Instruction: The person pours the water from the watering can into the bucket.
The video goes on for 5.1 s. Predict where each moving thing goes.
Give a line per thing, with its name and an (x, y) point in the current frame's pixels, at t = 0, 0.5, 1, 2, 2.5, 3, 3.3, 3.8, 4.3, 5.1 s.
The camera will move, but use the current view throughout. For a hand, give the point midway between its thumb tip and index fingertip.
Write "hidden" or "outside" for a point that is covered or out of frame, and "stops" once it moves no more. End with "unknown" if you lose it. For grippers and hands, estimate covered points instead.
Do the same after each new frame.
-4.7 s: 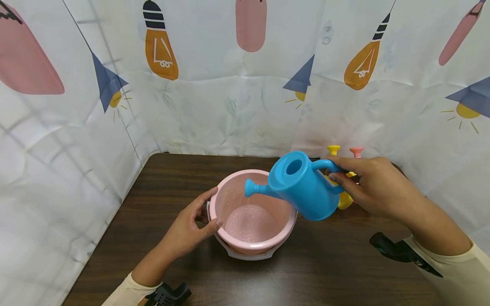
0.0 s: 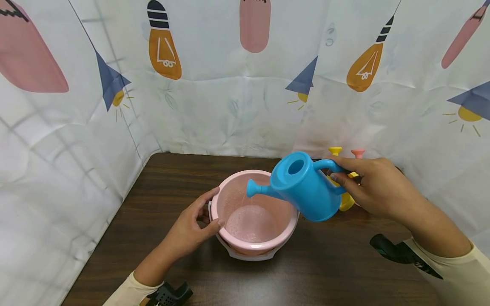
right hand: (327, 173) (327, 173) (326, 173) (323, 171) (321, 169) (320, 167) stops

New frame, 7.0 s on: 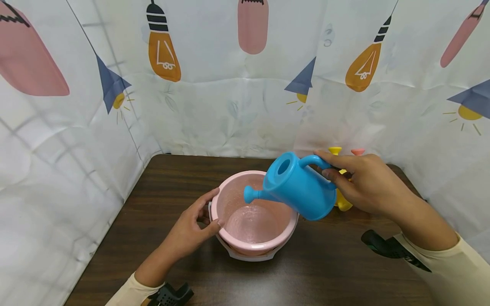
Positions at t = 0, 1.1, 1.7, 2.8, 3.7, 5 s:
blue watering can: (300, 186) (298, 186) (297, 186) (293, 188) (288, 188) (284, 190)
right hand: (315, 165) (308, 163) (305, 162) (297, 164) (287, 164) (276, 165)

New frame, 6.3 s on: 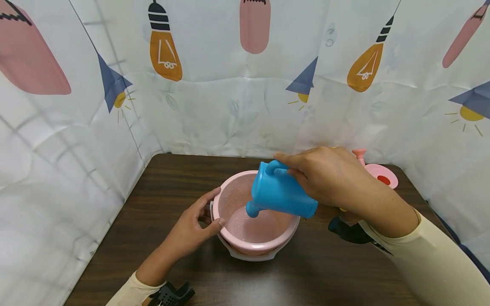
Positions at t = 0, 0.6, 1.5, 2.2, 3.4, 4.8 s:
blue watering can: (285, 190) (289, 188) (306, 187) (317, 190) (315, 177) (313, 180)
right hand: (275, 165) (284, 164) (325, 172) (348, 185) (335, 192) (318, 196)

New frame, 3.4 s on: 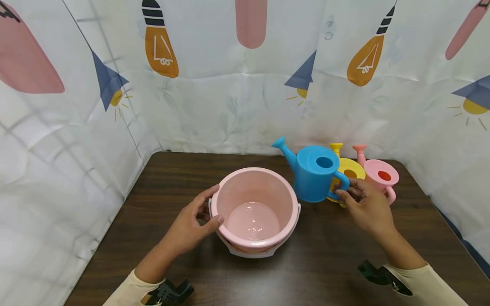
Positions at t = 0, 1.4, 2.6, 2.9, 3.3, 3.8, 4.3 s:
right hand: (335, 189) (318, 193) (321, 195) (333, 193) (349, 194) (352, 197) (345, 201)

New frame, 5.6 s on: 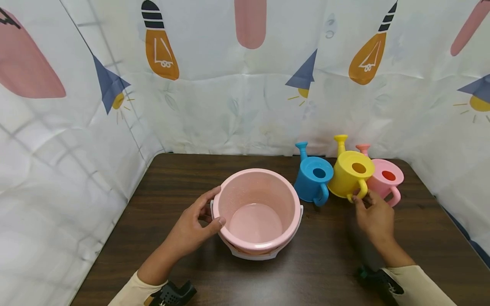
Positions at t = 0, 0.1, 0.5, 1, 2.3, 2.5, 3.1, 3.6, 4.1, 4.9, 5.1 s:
yellow watering can: (351, 175) (352, 174) (358, 167) (363, 165) (350, 172) (345, 174) (336, 176) (330, 178) (328, 181) (322, 186) (320, 186)
right hand: (352, 197) (354, 196) (364, 188) (376, 186) (375, 189) (373, 188) (366, 189) (359, 186) (356, 188) (353, 183) (353, 182)

